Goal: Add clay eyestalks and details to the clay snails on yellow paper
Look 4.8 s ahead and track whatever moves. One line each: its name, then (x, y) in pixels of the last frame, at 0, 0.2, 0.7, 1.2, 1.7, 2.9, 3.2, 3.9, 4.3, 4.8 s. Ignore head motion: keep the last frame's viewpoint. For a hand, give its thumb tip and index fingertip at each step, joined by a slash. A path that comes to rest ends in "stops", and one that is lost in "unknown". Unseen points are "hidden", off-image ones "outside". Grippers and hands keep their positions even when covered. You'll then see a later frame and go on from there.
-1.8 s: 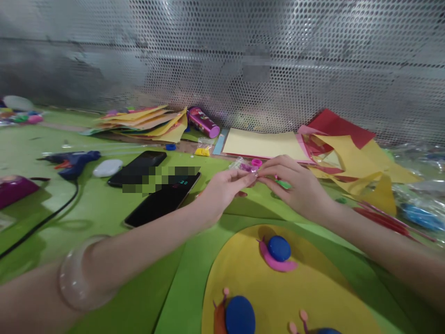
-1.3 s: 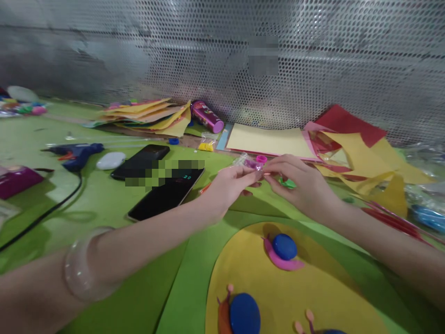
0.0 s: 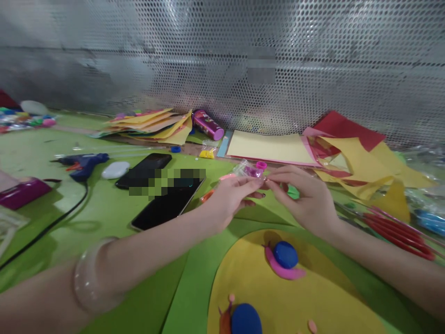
small peach clay ball: (264, 180) (267, 181) (268, 182) (268, 186) (268, 190) (269, 191) (265, 188) (265, 192) (266, 191) (227, 242)
left hand: (266, 178)/(266, 184) (268, 177)/(266, 184) (271, 179)/(268, 185) (272, 184)/(269, 190) (268, 188)/(270, 193) (265, 178)/(259, 191) (266, 176)/(260, 189) (266, 177)/(261, 190) (265, 179)/(261, 191) (263, 184)/(257, 190)
right hand: (269, 183)/(263, 185) (270, 184)/(266, 185) (277, 183)/(272, 184) (273, 187)/(268, 188) (271, 186)/(271, 191) (269, 187)/(270, 190) (269, 188)/(267, 186) (271, 187)/(269, 190) (270, 188)/(268, 191) (225, 237)/(229, 244)

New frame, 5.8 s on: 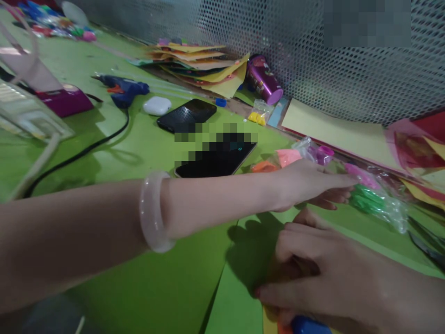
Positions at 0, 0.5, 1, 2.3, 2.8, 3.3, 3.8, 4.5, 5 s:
small peach clay ball: (291, 250) (277, 250) (273, 224) hidden (268, 299) (272, 301) stops
left hand: (362, 181)/(353, 191) (359, 190)/(350, 193) (356, 178)/(346, 188) (348, 189)/(355, 189) (354, 186)/(355, 188) (363, 185)/(363, 191) (415, 194)/(352, 197) (410, 208)/(369, 205) (384, 206)/(360, 207)
right hand: (260, 287)/(266, 293) (301, 272)/(280, 262) (309, 227)/(278, 223) (301, 303)/(265, 301) (303, 318)/(279, 318) (406, 211)/(378, 206) (379, 204)/(385, 202) (388, 207)/(384, 201) (377, 208)/(372, 204)

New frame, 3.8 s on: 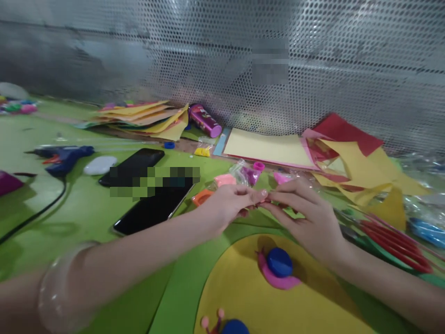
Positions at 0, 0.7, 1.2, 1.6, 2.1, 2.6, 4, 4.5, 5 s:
small peach clay ball: hidden (269, 199) (268, 199) (269, 201) (269, 199) (268, 200) (266, 199) (267, 234) (261, 242)
left hand: (275, 191)/(260, 201) (281, 201)/(271, 203) (275, 202)/(268, 206) (274, 203)/(269, 208) (274, 201)/(266, 206) (276, 203)/(266, 207) (264, 194)/(263, 202) (262, 194)/(262, 199) (261, 196)/(263, 193)
right hand: (269, 203)/(266, 201) (279, 202)/(271, 199) (275, 204)/(269, 203) (275, 206)/(271, 206) (276, 203)/(271, 203) (275, 203)/(270, 203) (274, 203)/(269, 201) (266, 234)/(265, 232) (267, 240)/(261, 246)

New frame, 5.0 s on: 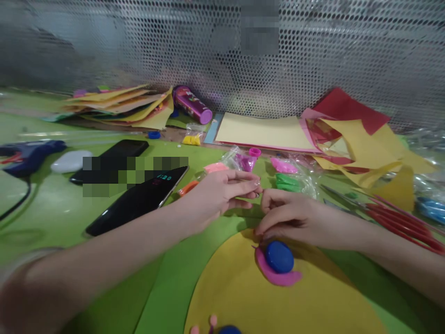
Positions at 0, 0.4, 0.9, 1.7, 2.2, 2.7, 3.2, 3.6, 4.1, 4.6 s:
small peach clay ball: hidden hidden hidden hidden (261, 190) (257, 197) (242, 238) (241, 241) (242, 242) (252, 247)
left hand: (258, 184)/(259, 180) (254, 181)/(259, 179) (256, 179)/(257, 180) (256, 181)/(258, 181) (264, 187)/(260, 177) (250, 168)/(253, 174) (248, 171)/(252, 178) (247, 171)/(251, 178) (247, 173)/(251, 175) (248, 173)/(254, 174)
right hand: (264, 233)/(258, 240) (266, 237)/(256, 244) (278, 231)/(256, 243) (282, 227)/(267, 246) (263, 193)/(258, 191) (266, 198)/(255, 200) (256, 244)/(245, 248) (258, 245)/(250, 252) (259, 247)/(252, 255) (281, 252)/(259, 262)

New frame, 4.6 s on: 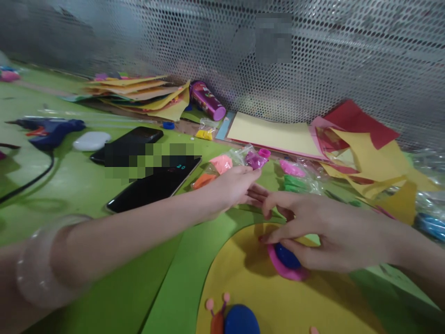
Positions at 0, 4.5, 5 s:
bag of peach clay: (222, 163) (252, 158) (273, 180)
left hand: (261, 172)/(264, 173) (263, 159)/(256, 150) (281, 186)/(278, 169)
right hand: (289, 246)/(267, 253) (360, 170)/(344, 153) (311, 186)/(304, 197)

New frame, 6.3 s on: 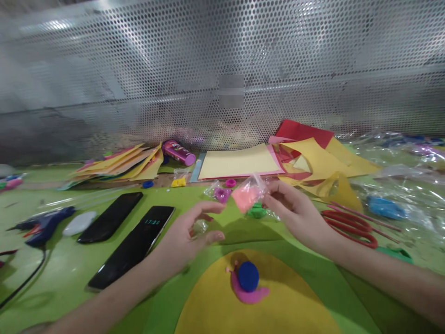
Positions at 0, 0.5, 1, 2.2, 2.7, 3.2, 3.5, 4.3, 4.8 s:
bag of peach clay: (248, 194) (229, 233) (225, 239) (198, 202) (194, 204) stops
bag of blue clay: (387, 208) (387, 208) (387, 208) (387, 208) (358, 194) (310, 171) (220, 217) (217, 219) (224, 222)
left hand: (225, 235)/(225, 211) (230, 239)/(230, 231) (229, 242)/(231, 236) (201, 205)/(201, 187) (201, 203)/(205, 192) (217, 225)/(224, 230) (224, 229)/(230, 242) (222, 229)/(223, 239) (222, 235)/(220, 246)
right hand: (262, 198)/(264, 203) (249, 221)/(248, 228) (247, 223)/(248, 230) unknown

